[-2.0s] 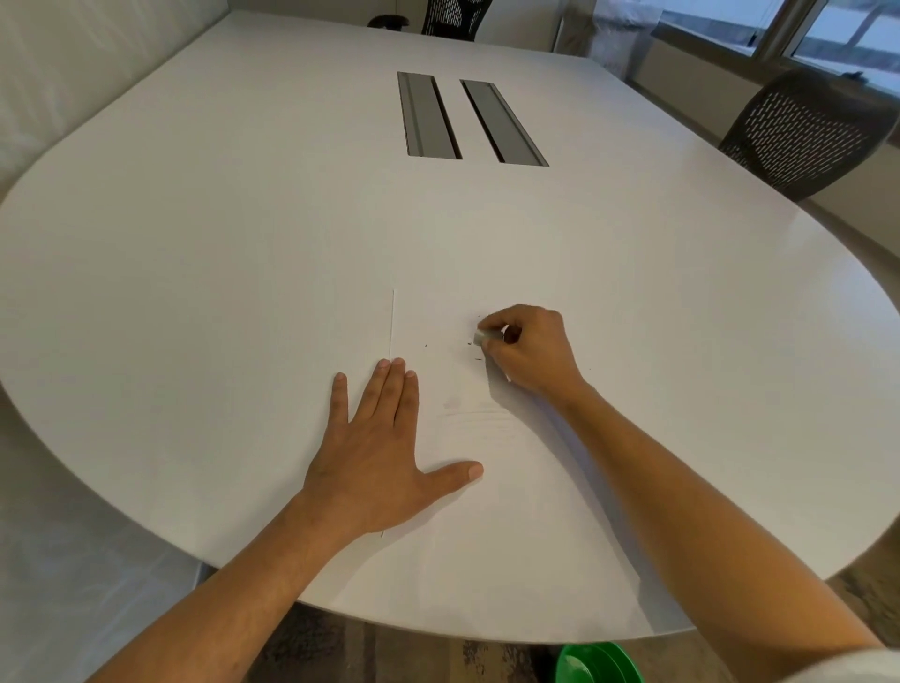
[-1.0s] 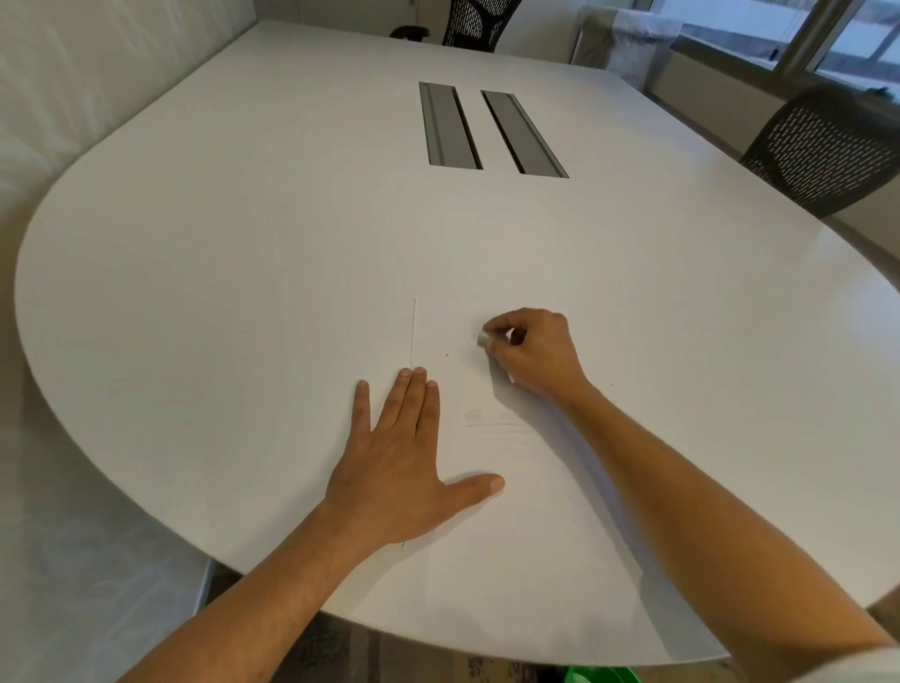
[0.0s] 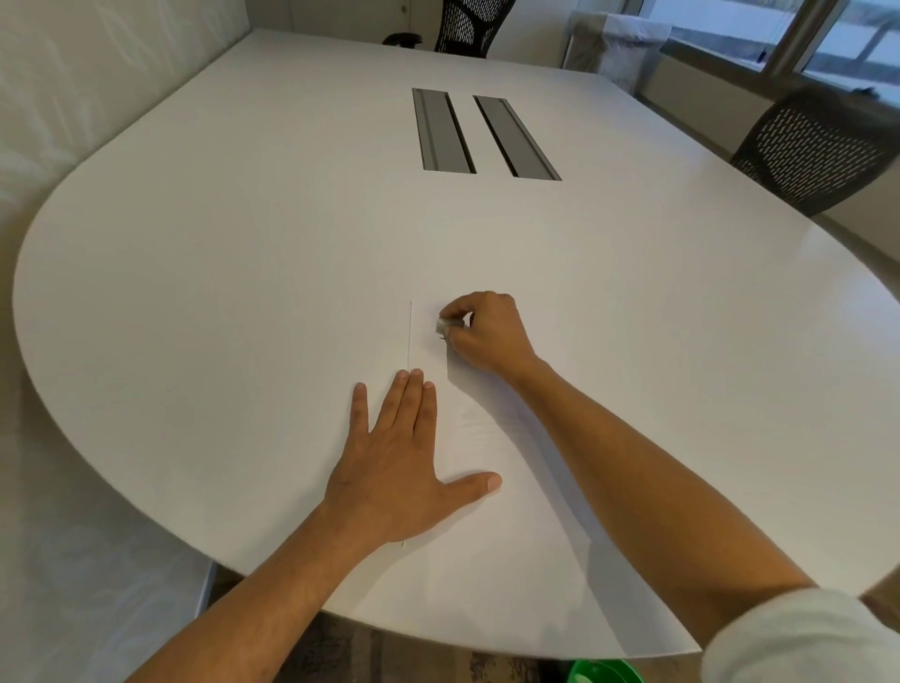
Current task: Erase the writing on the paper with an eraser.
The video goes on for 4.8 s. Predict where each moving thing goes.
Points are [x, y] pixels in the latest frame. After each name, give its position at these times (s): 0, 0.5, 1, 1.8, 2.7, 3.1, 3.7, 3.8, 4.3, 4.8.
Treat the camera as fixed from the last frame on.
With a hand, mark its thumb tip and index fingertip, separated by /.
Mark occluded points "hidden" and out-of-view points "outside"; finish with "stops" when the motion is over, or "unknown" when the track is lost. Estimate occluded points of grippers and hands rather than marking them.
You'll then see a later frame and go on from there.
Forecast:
small white eraser: [446, 325] [483, 400] [491, 440] [480, 407] [476, 394] [510, 426] [512, 490] [511, 482] [503, 452] [502, 421]
left hand: [494, 474]/[428, 373] [493, 475]/[426, 376] [496, 476]/[427, 374] [496, 478]/[429, 375] [495, 477]/[428, 376] [494, 479]/[429, 377] [500, 506]/[441, 405] [499, 502]/[441, 405] stops
right hand: [451, 325]/[442, 321] [484, 403]/[474, 392] [498, 450]/[481, 436] [485, 414]/[469, 403] [479, 398]/[467, 384] [510, 431]/[504, 421] [507, 501]/[497, 482] [509, 495]/[498, 477] [507, 455]/[501, 444] [503, 420]/[501, 412]

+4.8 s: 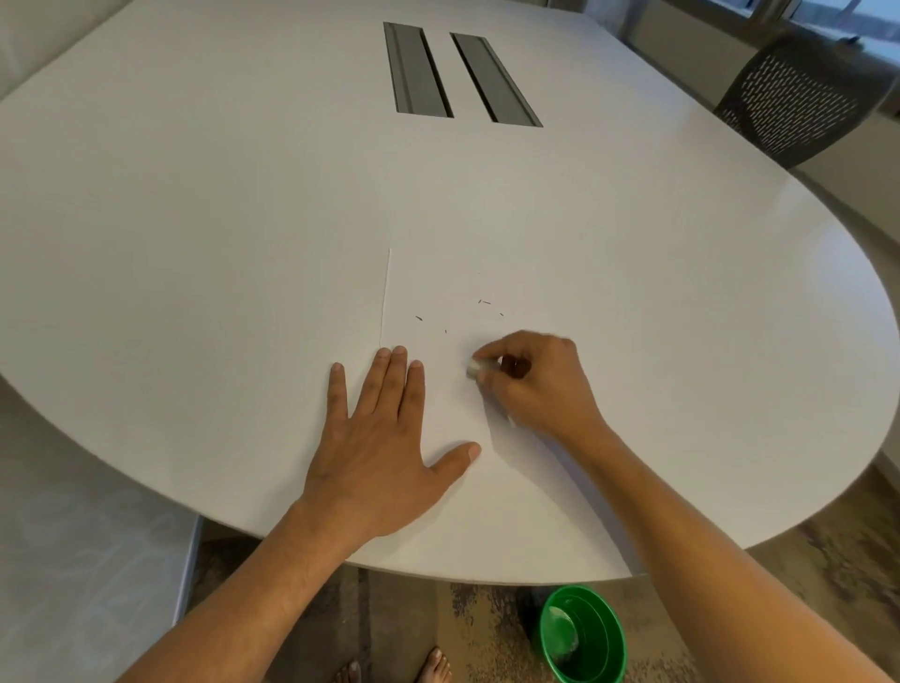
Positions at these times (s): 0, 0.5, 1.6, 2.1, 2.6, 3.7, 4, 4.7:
small white eraser: [480, 368] [461, 364] [466, 372] [496, 368] [519, 343] [509, 333] [468, 404] [443, 339]
right hand: [481, 366]/[479, 359] [464, 360]/[458, 353] [468, 368]/[465, 367] [495, 362]/[497, 363] [519, 338]/[518, 340] [506, 327]/[503, 326] [474, 409]/[461, 397] [444, 337]/[439, 332]

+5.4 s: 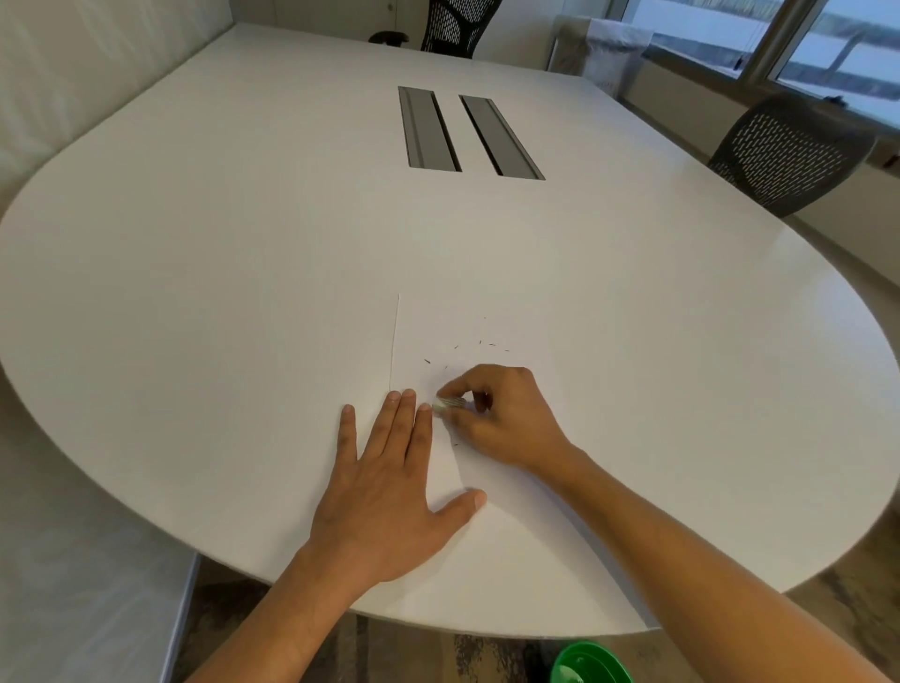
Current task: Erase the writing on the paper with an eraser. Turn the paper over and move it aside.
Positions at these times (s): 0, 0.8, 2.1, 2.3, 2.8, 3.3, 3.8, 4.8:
small white eraser: [450, 404] [481, 420] [500, 446] [512, 379] [594, 361] [611, 376] [614, 388] [614, 388]
left hand: [480, 488]/[427, 393] [479, 491]/[422, 394] [479, 495]/[424, 396] [481, 495]/[425, 395] [477, 496]/[422, 392] [467, 477]/[417, 389] [441, 416]/[409, 378] [455, 392]/[415, 374]
right hand: [448, 406]/[441, 398] [479, 418]/[479, 414] [504, 447]/[500, 441] [514, 376]/[511, 371] [597, 350]/[592, 337] [624, 367]/[607, 365] [641, 378]/[635, 400] [562, 415]/[561, 434]

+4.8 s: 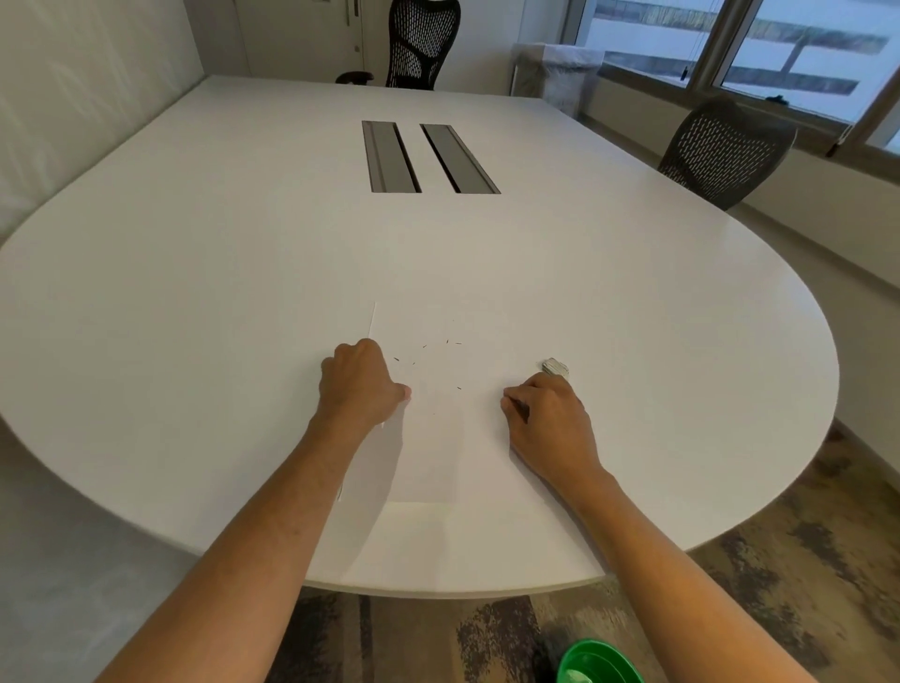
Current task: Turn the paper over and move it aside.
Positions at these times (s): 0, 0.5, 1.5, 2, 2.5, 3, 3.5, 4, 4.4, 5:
white sheet of paper: [435, 393] [436, 394] [434, 353] [468, 337] [484, 341] [478, 341] [477, 344] [491, 341] [494, 336] [511, 310]
dark eraser debris: [435, 352] [435, 352] [436, 323] [453, 303] [345, 361] stops
left hand: [411, 386]/[373, 373] [403, 367]/[353, 334] [374, 337]/[368, 325] [397, 304]/[379, 280] [514, 339]/[494, 296] [542, 353]/[527, 299] [520, 382]/[481, 319] [458, 389]/[419, 336] [457, 375]/[412, 321] [433, 368]/[395, 312]
right hand: [511, 398]/[512, 417] [512, 397]/[513, 419] [503, 341]/[514, 342] [528, 317]/[522, 322] [558, 325]/[548, 327] [552, 324]/[545, 323] [549, 325]/[543, 328] [559, 324]/[550, 325] [561, 315]/[552, 316] [582, 296]/[574, 298]

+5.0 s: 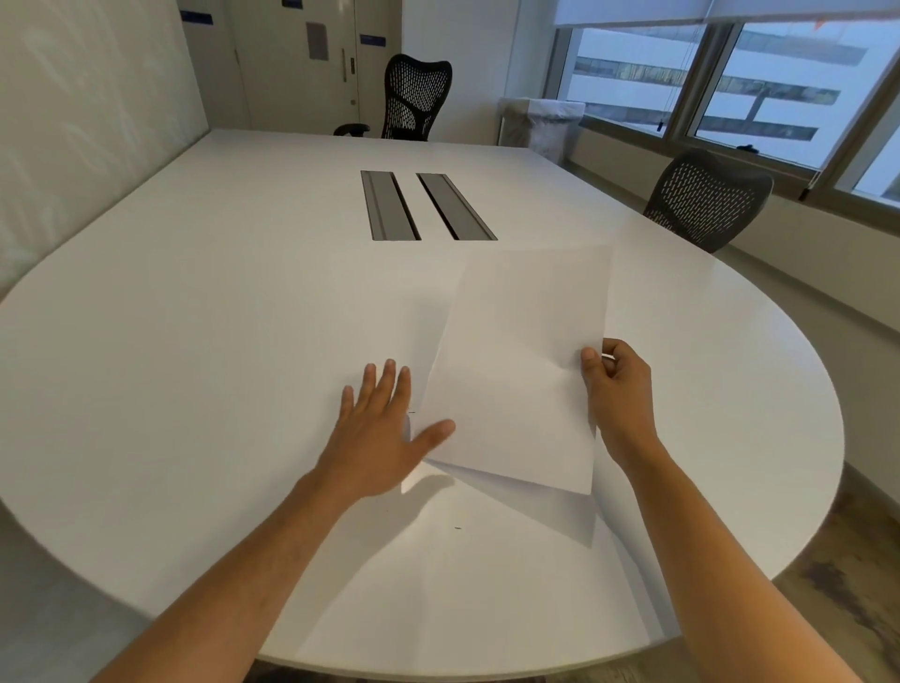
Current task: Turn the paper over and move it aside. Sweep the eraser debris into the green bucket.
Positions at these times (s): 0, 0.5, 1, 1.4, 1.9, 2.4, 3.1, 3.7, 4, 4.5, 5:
white sheet of paper: [517, 360] [498, 325] [487, 340] stops
left hand: [446, 424]/[403, 364] [410, 414]/[398, 384] [406, 420]/[405, 387] [410, 435]/[413, 399] [379, 442]/[403, 426] [457, 542]/[446, 460] [479, 569]/[465, 478] [451, 519]/[421, 444] [472, 488]/[461, 443] [522, 579]/[476, 488] [457, 542]/[387, 468]
right hand: [589, 349]/[581, 350] [555, 310]/[566, 327] [535, 328]/[555, 328] [440, 374]/[432, 353] [448, 455]/[398, 434] [498, 461]/[476, 425] [497, 470]/[480, 436] [503, 470]/[482, 436] [500, 467]/[485, 437] [503, 475]/[483, 436] [505, 476]/[483, 440]

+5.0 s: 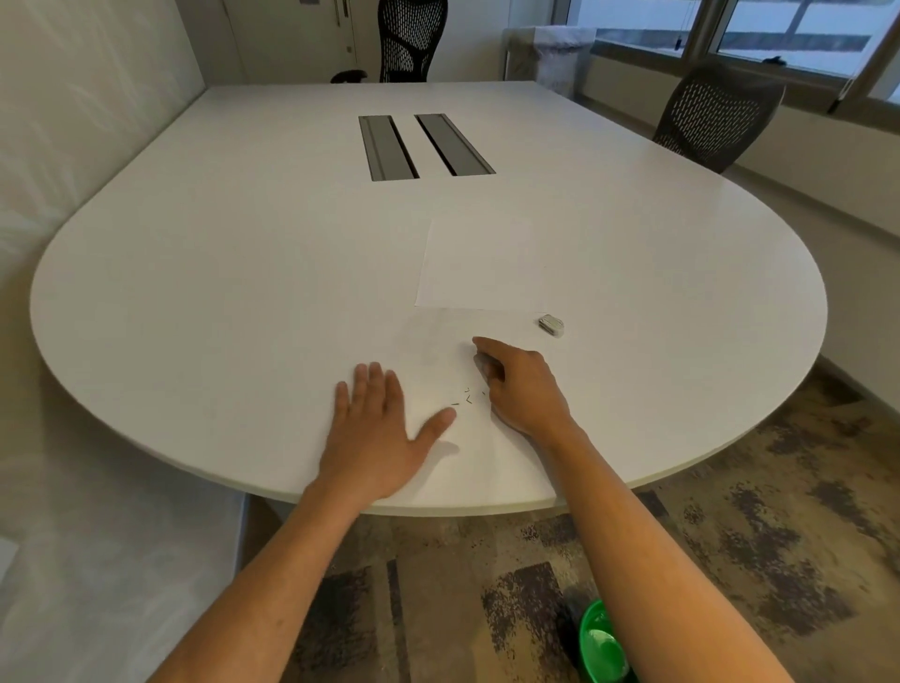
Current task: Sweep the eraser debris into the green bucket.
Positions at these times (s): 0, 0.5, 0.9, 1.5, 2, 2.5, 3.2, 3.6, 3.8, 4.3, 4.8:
small white eraser: [551, 325] [551, 325] [551, 325] [551, 325] [551, 325] [552, 320] [584, 323] [580, 327] [578, 329] [573, 335] [573, 335]
left hand: [446, 409]/[388, 365] [425, 354]/[398, 324] [429, 336]/[394, 300] [480, 414]/[490, 371] [473, 403]/[464, 355] [467, 377]/[448, 351] [454, 378]/[442, 353] [459, 373]/[440, 352] [458, 370]/[442, 350] [463, 387]/[458, 358] [466, 395]/[459, 363]
right hand: [493, 368]/[474, 340] [497, 359]/[483, 337] [514, 364]/[498, 365] [510, 363]/[495, 348] [507, 399]/[506, 368] [549, 326]/[563, 340] [572, 322]/[571, 311] [566, 324]/[571, 305] [509, 335]/[512, 320] [478, 429]/[465, 395] [525, 412]/[540, 373]

